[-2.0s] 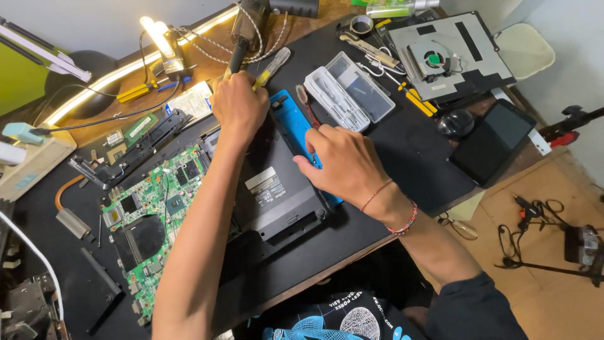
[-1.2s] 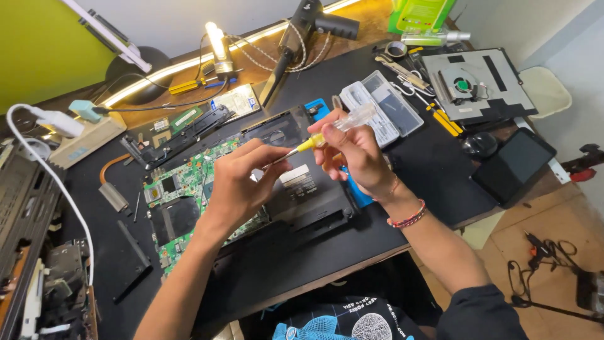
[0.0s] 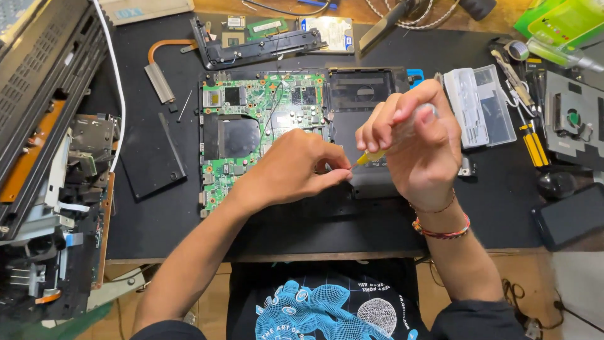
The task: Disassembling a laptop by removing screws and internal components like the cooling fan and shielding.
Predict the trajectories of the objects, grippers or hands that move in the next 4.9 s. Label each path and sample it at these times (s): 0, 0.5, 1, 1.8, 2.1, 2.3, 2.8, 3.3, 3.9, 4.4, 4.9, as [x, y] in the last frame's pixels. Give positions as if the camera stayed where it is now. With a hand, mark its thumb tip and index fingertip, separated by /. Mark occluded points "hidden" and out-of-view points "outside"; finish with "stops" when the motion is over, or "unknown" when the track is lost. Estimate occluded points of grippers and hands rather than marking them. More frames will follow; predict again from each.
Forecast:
clear-handled screwdriver with yellow collar: [373, 155] [357, 161] [341, 165] [339, 129] [340, 168] [344, 161] [373, 147] [353, 166] [375, 150] [369, 131] [458, 102]
left hand: [347, 177]/[346, 174] [336, 175]/[333, 177] [333, 178]/[338, 174] [313, 148]/[349, 84] [358, 133]/[387, 135] [370, 140]/[398, 140] [391, 155]/[369, 141] [329, 153]/[405, 153] [370, 154]/[395, 145] [382, 143]/[399, 109] [359, 121]/[366, 111]
right hand: [424, 108]/[403, 121] [374, 126]/[372, 134] [350, 133]/[350, 144] [310, 136]/[340, 148] [357, 141]/[328, 144] [351, 170]/[338, 114] [374, 159]/[359, 164] [335, 172]/[353, 162] [347, 169]/[357, 156] [362, 158]/[359, 163] [451, 107]/[454, 109]

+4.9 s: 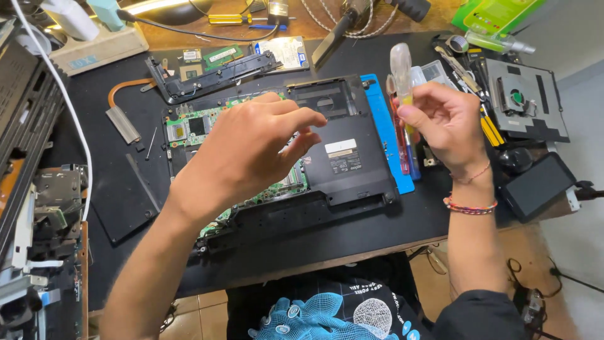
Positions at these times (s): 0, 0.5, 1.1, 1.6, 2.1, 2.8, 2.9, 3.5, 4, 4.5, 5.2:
clear-handled screwdriver with yellow collar: [407, 102] [422, 136] stops
yellow and black screwdriver: [484, 120] [484, 120] [484, 120] [484, 120] [487, 118] [467, 132] [467, 138] [503, 150] [485, 142] [481, 147] [481, 147]
left hand: [314, 136]/[318, 126] [342, 172]/[345, 154] [346, 180]/[352, 155] [320, 200]/[346, 130] [332, 202]/[362, 146] [342, 198]/[366, 164] [345, 197]/[366, 165] [352, 189]/[362, 163] [340, 185]/[352, 157] [323, 203]/[332, 170] [317, 211]/[324, 176]
right hand: [399, 109]/[403, 110] [421, 140]/[429, 136] [413, 141]/[429, 141] [412, 143]/[426, 143] [485, 133]/[493, 123] [467, 136]/[483, 148] [469, 142]/[482, 152] [510, 159]/[514, 169] [489, 148]/[490, 159] [445, 141]/[450, 144] [336, 144]/[360, 147]

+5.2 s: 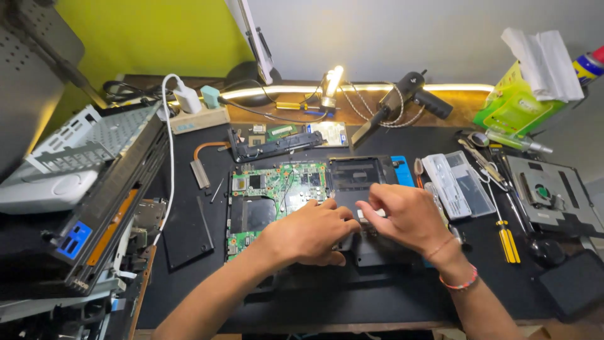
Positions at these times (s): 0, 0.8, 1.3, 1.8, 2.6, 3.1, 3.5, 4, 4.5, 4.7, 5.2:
yellow and black screwdriver: [289, 106] [280, 109] [299, 95] [364, 203] [356, 210] [349, 226] [350, 219] [351, 211] [358, 226] [367, 227] [341, 202]
left hand: [341, 263]/[349, 232] [307, 241]/[297, 214] [302, 224]/[313, 192] [328, 203]/[326, 190] [346, 205]/[354, 187] [365, 207]/[373, 212] [373, 209]/[371, 210] [350, 199]/[367, 203] [356, 211]/[368, 225] [368, 220]/[373, 233] [354, 202]/[342, 198]
right hand: [362, 205]/[382, 210] [296, 120]/[285, 109] [301, 102]/[293, 92] [365, 203]/[369, 189] [349, 214]/[359, 208] [355, 220]/[374, 223] [372, 216]/[377, 225] [347, 219]/[345, 217] [344, 235]/[352, 230] [353, 236]/[358, 235] [327, 229]/[336, 220]

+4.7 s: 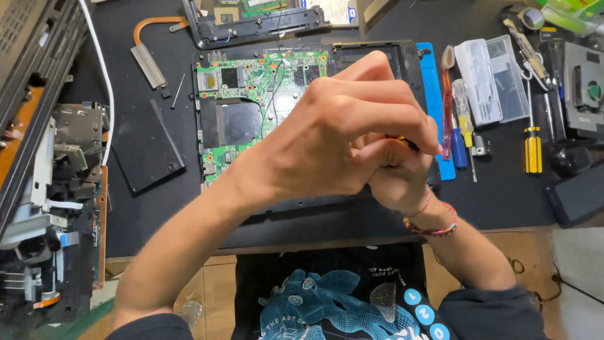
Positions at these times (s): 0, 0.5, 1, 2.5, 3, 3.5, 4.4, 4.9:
yellow and black screwdriver: [403, 143] [365, 106] hidden [376, 124] [375, 120] [387, 131] [384, 122] [390, 115]
left hand: [418, 134]/[427, 155] [394, 104]/[377, 97] [413, 131]/[432, 123] [390, 109]/[411, 110] [409, 137]/[408, 113] [409, 149]/[384, 122] [395, 131]/[429, 111] [405, 141]/[397, 100]
right hand: [368, 153]/[377, 151] [338, 145]/[351, 132] [386, 137]/[385, 154] [390, 127]/[349, 123] [367, 165]/[382, 124] [351, 166]/[370, 124] [368, 152]/[365, 102] [357, 152]/[377, 106]

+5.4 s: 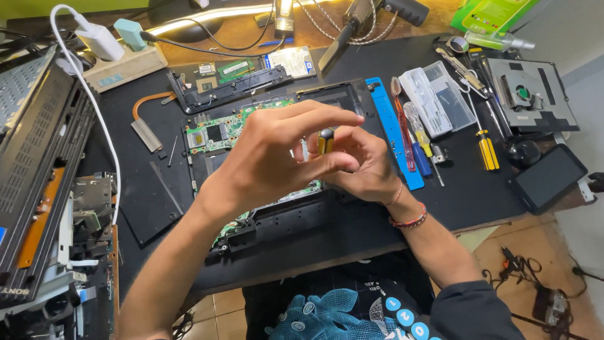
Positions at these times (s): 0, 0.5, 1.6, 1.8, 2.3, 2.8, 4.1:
yellow and black screwdriver: [326, 143] [327, 145] [329, 160] [332, 150] [344, 154] [363, 110] [348, 139]
black laptop bottom cover with label: [351, 170] [351, 170] [351, 170] [351, 170] [351, 170] [351, 170] [348, 153]
left hand: [357, 167]/[356, 125] [348, 155]/[348, 130] [335, 158]/[348, 150] [354, 172]/[317, 143] [345, 148]/[350, 112] [321, 206]/[342, 124] [320, 172]/[334, 99]
right hand: [319, 174]/[330, 151] [316, 175]/[316, 132] [329, 172]/[321, 171] [317, 179]/[330, 160] [329, 174]/[319, 178] [353, 125]/[372, 127] [347, 188]/[352, 133]

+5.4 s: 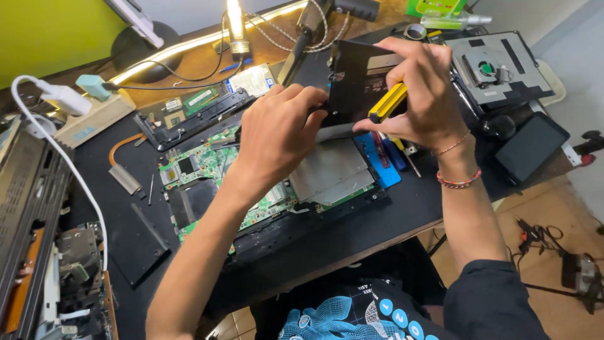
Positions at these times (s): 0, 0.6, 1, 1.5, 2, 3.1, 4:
yellow and black screwdriver: [390, 102] [496, 132] [516, 136] [495, 65] [528, 55] [537, 61] [389, 79]
black laptop bottom cover with label: [370, 83] [478, 85] [491, 86] [377, 56] [431, 73] [479, 51] [475, 55]
thin dark shielding sheet: [335, 132] [335, 132] [335, 132] [335, 132] [335, 132] [362, 117] [334, 130]
left hand: [324, 113]/[320, 101] [390, 100]/[404, 96] [395, 100]/[420, 92] [309, 91]/[317, 88] [347, 86]/[365, 62] [332, 100]/[351, 92] [311, 156]/[301, 135]
right hand: [348, 131]/[395, 83] [493, 91]/[490, 119] [499, 94]/[512, 130] [439, 63]/[459, 83] [467, 69]/[497, 91] [506, 76]/[534, 94] [363, 122]/[382, 109]

